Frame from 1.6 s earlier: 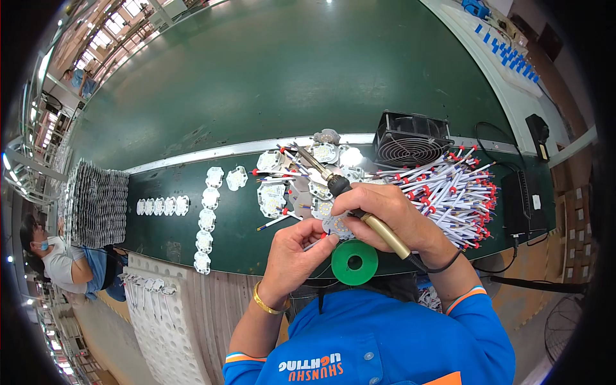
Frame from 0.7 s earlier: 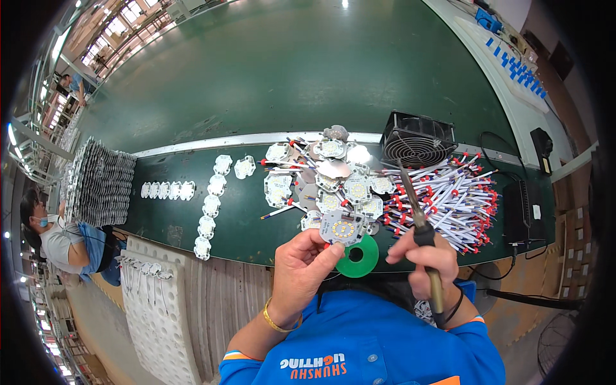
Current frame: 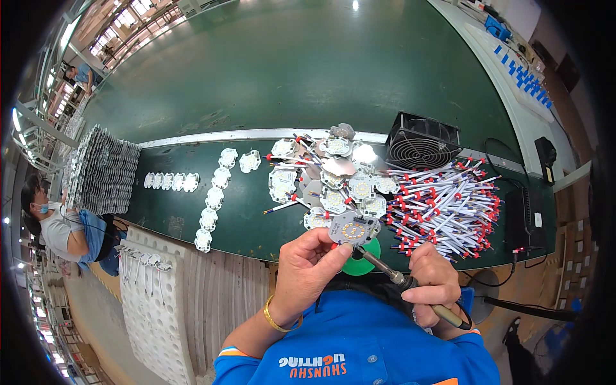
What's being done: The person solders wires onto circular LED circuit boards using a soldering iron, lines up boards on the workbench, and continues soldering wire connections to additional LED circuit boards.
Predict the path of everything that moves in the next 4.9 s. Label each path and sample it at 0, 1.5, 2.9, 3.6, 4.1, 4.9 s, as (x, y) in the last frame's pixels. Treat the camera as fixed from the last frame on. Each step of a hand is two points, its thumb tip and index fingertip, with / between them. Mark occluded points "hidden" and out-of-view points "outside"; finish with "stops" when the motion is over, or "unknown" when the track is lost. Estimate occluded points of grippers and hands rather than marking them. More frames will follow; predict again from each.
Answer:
soldering iron with gold handle: (408, 285) (404, 285) (413, 289) (402, 284) (408, 278) (368, 202)
left hand: (347, 247)/(349, 237) (347, 246)/(349, 237) (344, 251)/(346, 239) (344, 250)/(347, 238) (337, 240)/(339, 242) (333, 227)/(329, 217)
right hand: (411, 295)/(407, 297) (403, 293)/(393, 298) (412, 297)/(407, 306) (402, 293)/(393, 297) (405, 286)/(398, 292) (356, 217)/(357, 204)

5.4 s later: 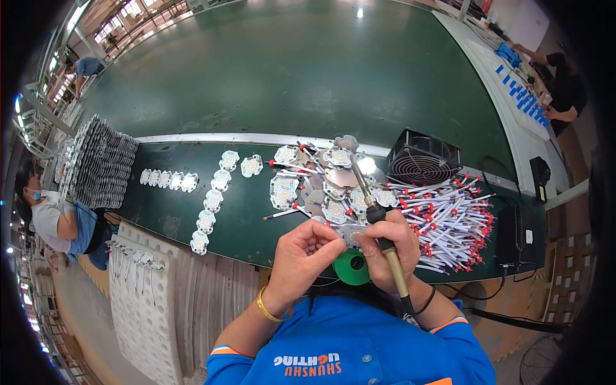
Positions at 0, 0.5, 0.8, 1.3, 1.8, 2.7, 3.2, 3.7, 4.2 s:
soldering iron with gold handle: (379, 223) (393, 234) (391, 237) (422, 283) (410, 281) (397, 298) (400, 293) (401, 287) (371, 237)
round LED board with white wire: (352, 237) (363, 244) (362, 250) (358, 258) (346, 248) (356, 263) (357, 267) (347, 263) (350, 258)
left hand: (341, 243)/(338, 239) (349, 250)/(351, 243) (346, 255)/(346, 249) (338, 260)/(339, 256) (327, 253)/(329, 249) (337, 267)/(341, 262) (339, 267)/(338, 264) (332, 259)/(330, 260) (337, 259)/(336, 254)
right hand: (360, 233)/(371, 229) (368, 245)/(385, 240) (366, 251)/(384, 243) (422, 319)/(425, 287) (409, 309)/(409, 291) (399, 310)/(395, 312) (398, 305)/(396, 306) (399, 298)/(398, 296) (361, 251)/(365, 243)

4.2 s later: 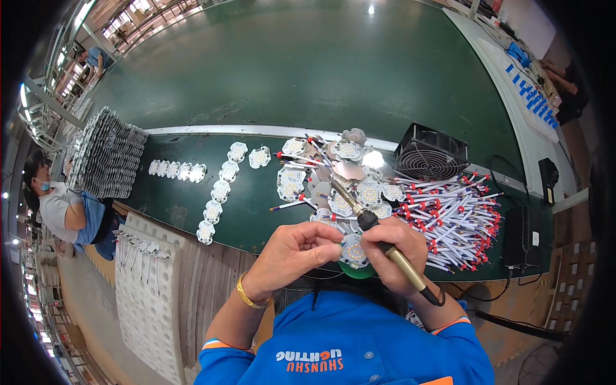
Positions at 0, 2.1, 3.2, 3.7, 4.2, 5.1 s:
soldering iron with gold handle: (375, 229) (430, 213) (409, 234) (414, 232) (417, 229) (398, 192)
round LED board with white wire: (353, 250) (129, 237) hidden hidden hidden hidden
round LED board with white wire: hidden hidden (369, 227) (372, 223) (328, 210) (355, 210)
left hand: (340, 250)/(340, 246) (126, 255)/(125, 252) (329, 230)/(335, 220) (324, 227)/(332, 220) (248, 183)/(243, 162) (336, 216)/(335, 198)
right hand: (365, 243)/(369, 235) (426, 224)/(421, 213) (385, 253)/(395, 243) (391, 248)/(400, 241) (397, 241)/(403, 233) (372, 208)/(382, 192)

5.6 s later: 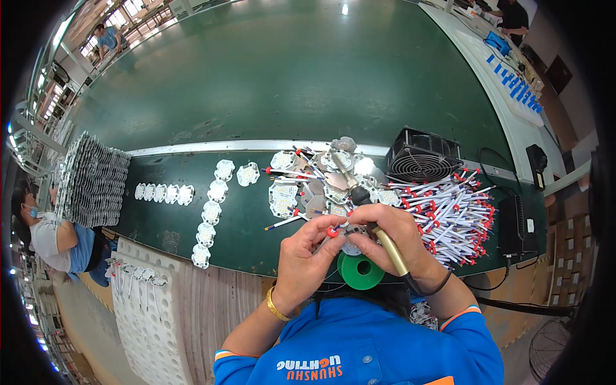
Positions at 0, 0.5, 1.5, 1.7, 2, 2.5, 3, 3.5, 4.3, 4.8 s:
soldering iron with gold handle: (369, 212) (391, 200) (392, 205) (384, 211) (381, 215) (379, 218) (379, 222) (393, 238) (407, 292) (400, 291)
round LED board with white wire: (354, 240) (355, 209) (366, 219) (361, 223) (359, 224) (356, 226) (359, 233) (342, 232) (357, 237) (357, 237)
left hand: (340, 236)/(339, 218) (339, 242)/(342, 226) (340, 242)/(342, 232) (340, 243)/(341, 233) (342, 244)/(340, 229) (341, 245)/(339, 233) (342, 247)/(343, 245) (330, 247)/(334, 244) (344, 251)/(346, 250) (346, 252)/(345, 252)
right hand: (357, 235)/(359, 215) (360, 218)/(374, 194) (368, 225)/(376, 204) (366, 228)/(372, 208) (363, 231)/(369, 213) (360, 236)/(365, 218) (358, 243)/(368, 222) (357, 271)/(376, 250) (409, 318)/(406, 305) (396, 295)/(395, 303)

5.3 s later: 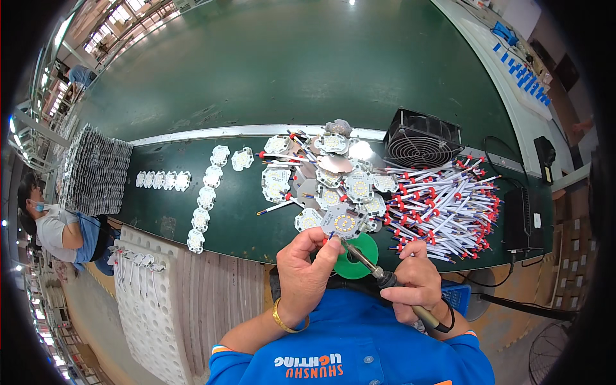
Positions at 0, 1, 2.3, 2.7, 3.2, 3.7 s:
soldering iron with gold handle: (393, 284) (393, 283) (390, 280) (404, 269) (372, 203) (345, 214)
round LED board with white wire: (343, 222) (344, 222) (341, 220) (342, 219) (347, 218) (323, 229)
left hand: (336, 240)/(336, 239) (338, 238)/(338, 239) (335, 236)/(336, 239) (335, 233)/(338, 238) (331, 225)/(327, 215) (311, 224)/(304, 219)
right hand: (389, 288)/(385, 297) (391, 288)/(385, 295) (391, 283)/(383, 290) (402, 271)/(399, 275) (356, 218)/(360, 204) (336, 227)/(340, 211)

